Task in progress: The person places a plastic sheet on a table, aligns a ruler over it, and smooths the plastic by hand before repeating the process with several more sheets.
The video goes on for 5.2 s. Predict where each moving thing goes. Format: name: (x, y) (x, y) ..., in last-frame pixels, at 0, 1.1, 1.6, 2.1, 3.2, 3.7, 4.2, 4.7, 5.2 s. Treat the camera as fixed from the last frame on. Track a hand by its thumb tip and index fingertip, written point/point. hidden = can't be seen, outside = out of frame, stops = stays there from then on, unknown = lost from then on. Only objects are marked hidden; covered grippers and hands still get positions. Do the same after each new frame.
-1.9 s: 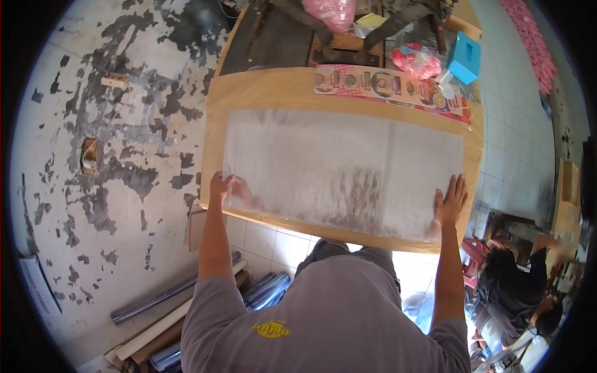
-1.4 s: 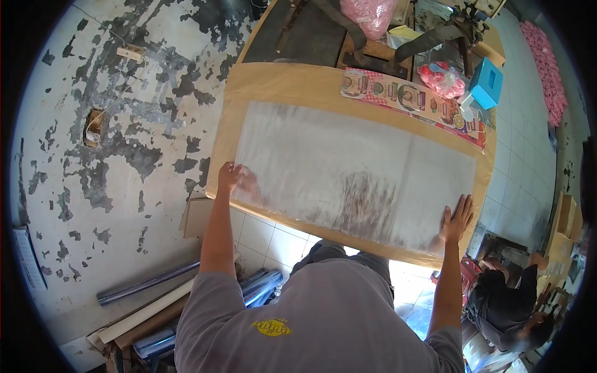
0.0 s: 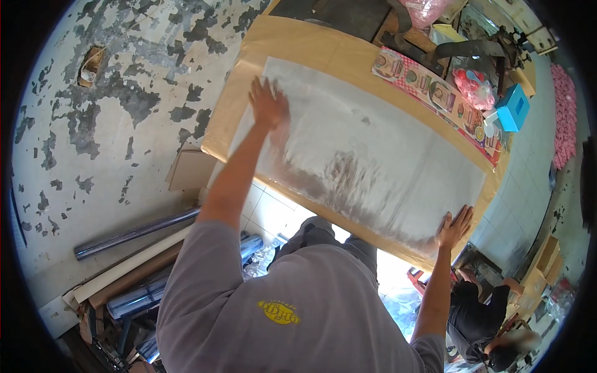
translucent plastic sheet: (359, 151) (374, 161) (374, 161) (376, 164) (434, 194) (483, 221) (528, 245) (527, 213) (536, 283)
left hand: (289, 97)/(272, 81) (275, 144)/(260, 124) (267, 144)/(249, 124) (258, 154)/(238, 140) (330, 192)/(311, 171) (364, 234)/(351, 199) (365, 220)/(360, 199) (364, 213)/(369, 200) (403, 236)/(410, 227)
right hand: (450, 213)/(469, 206) (453, 217)/(473, 211) (453, 219)/(472, 212) (463, 215)/(474, 212) (515, 241)/(513, 244) (561, 271)/(563, 261) unknown

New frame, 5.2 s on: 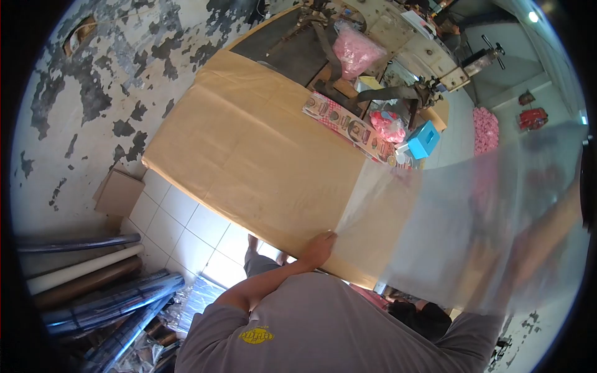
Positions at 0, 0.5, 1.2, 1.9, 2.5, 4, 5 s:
translucent plastic sheet: (466, 227) (342, 192) (248, 167) (288, 191) (300, 189) stops

